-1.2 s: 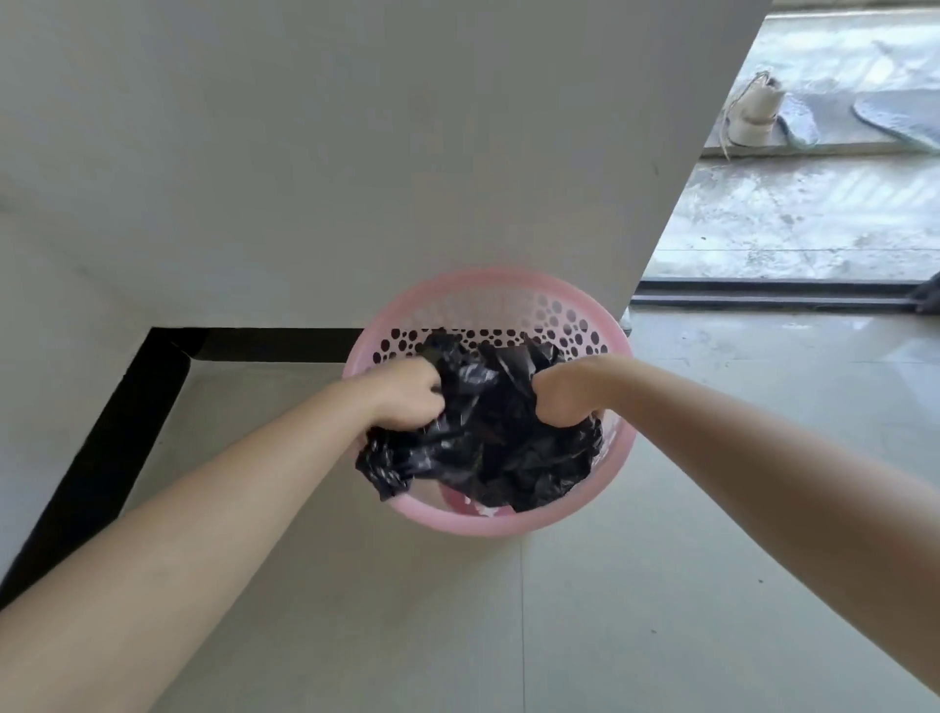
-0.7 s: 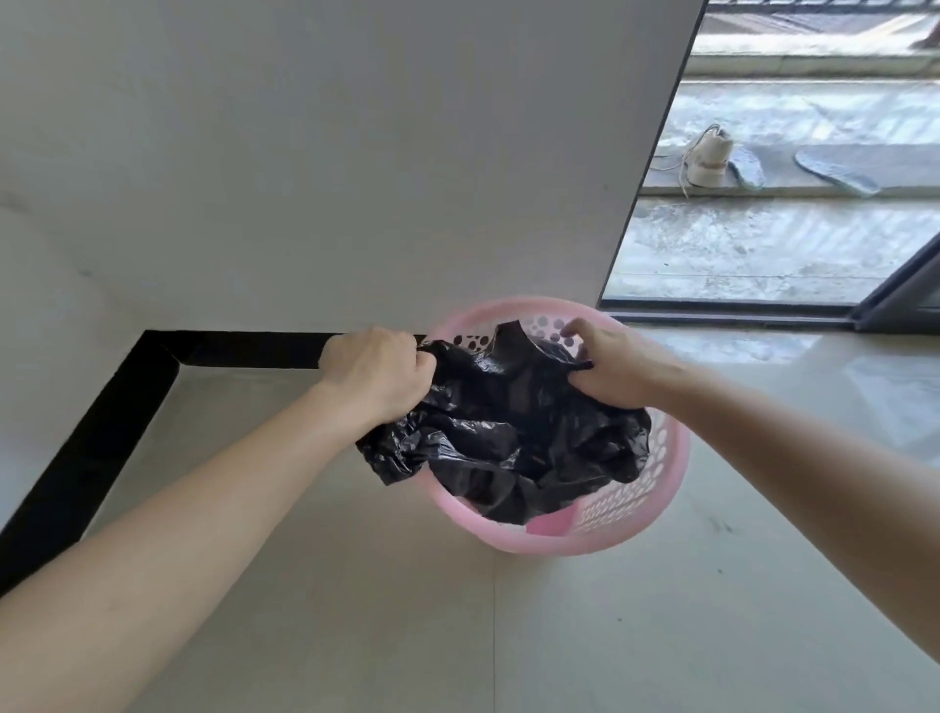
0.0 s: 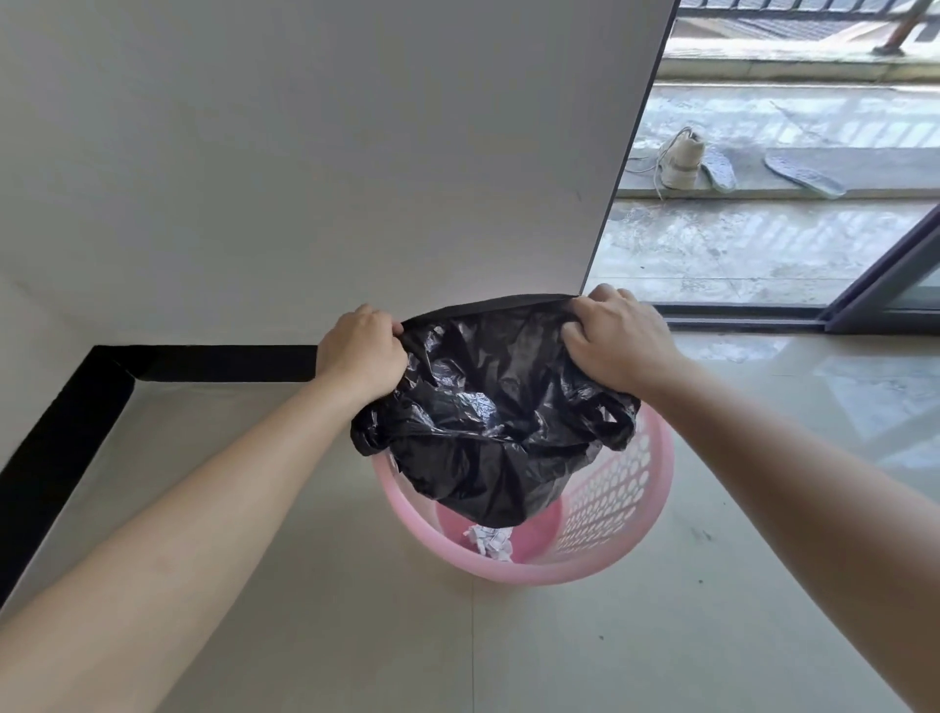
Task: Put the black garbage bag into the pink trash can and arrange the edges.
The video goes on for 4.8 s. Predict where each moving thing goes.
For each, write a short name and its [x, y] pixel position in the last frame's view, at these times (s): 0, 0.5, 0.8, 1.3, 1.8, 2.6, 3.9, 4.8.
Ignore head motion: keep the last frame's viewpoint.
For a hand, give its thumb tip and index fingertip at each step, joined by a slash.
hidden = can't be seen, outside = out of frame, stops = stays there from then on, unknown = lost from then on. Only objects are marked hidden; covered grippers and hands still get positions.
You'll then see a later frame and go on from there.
black garbage bag: [495, 404] [490, 407] [451, 386] [415, 385] [445, 361] [431, 370] [421, 362] [429, 392]
pink perforated trash can: [521, 463] [511, 462] [462, 434] [432, 435] [432, 397] [437, 467] [415, 412] [414, 466]
left hand: [385, 332]/[397, 340] [420, 354]/[407, 358] [374, 342]/[357, 343] [515, 372]/[461, 311] [490, 475]/[489, 481] [348, 347]/[331, 352] [274, 441]/[294, 442] [369, 366]/[379, 368]
right hand: [570, 315]/[578, 319] [548, 298]/[585, 348] [527, 329]/[540, 348] [530, 327]/[531, 333] [578, 365]/[584, 351] [553, 334]/[565, 290] [399, 492]/[393, 501] [476, 436]/[503, 466]

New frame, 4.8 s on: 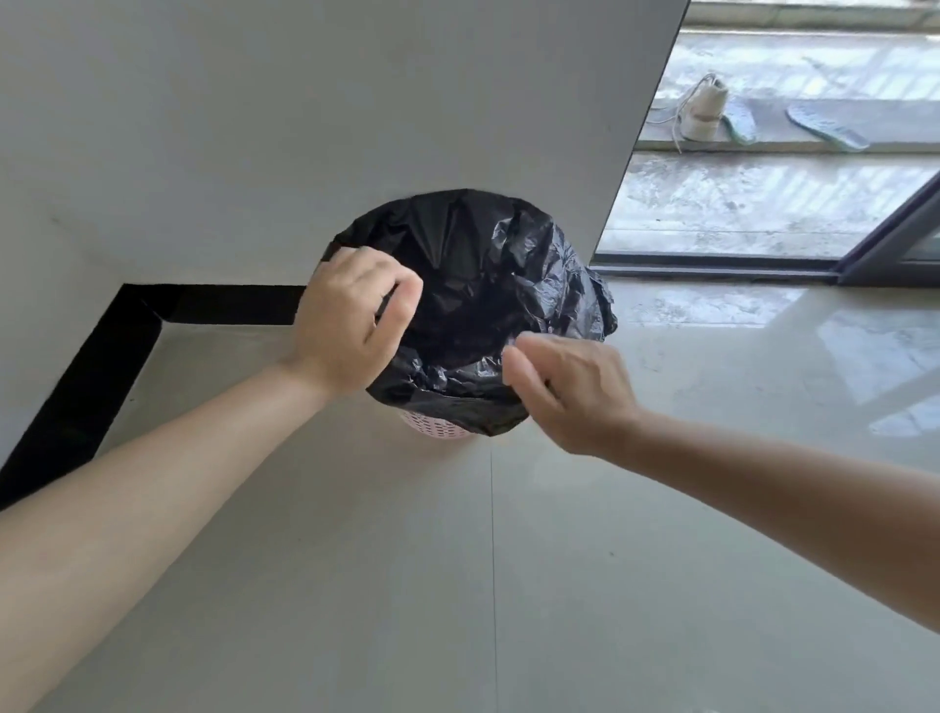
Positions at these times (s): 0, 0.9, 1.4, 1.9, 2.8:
black garbage bag: [467, 306] [447, 297] [457, 306] [468, 310] [475, 318]
pink perforated trash can: [452, 375] [452, 340] [459, 339] [470, 341] [475, 349]
left hand: [412, 278]/[416, 287] [425, 396]/[462, 385] [516, 419]/[479, 395] [509, 407]/[473, 406] [355, 309]/[347, 247]
right hand: [512, 346]/[535, 377] [560, 244]/[542, 284] [554, 261]/[533, 336] [503, 214]/[490, 216] [531, 255]/[542, 275]

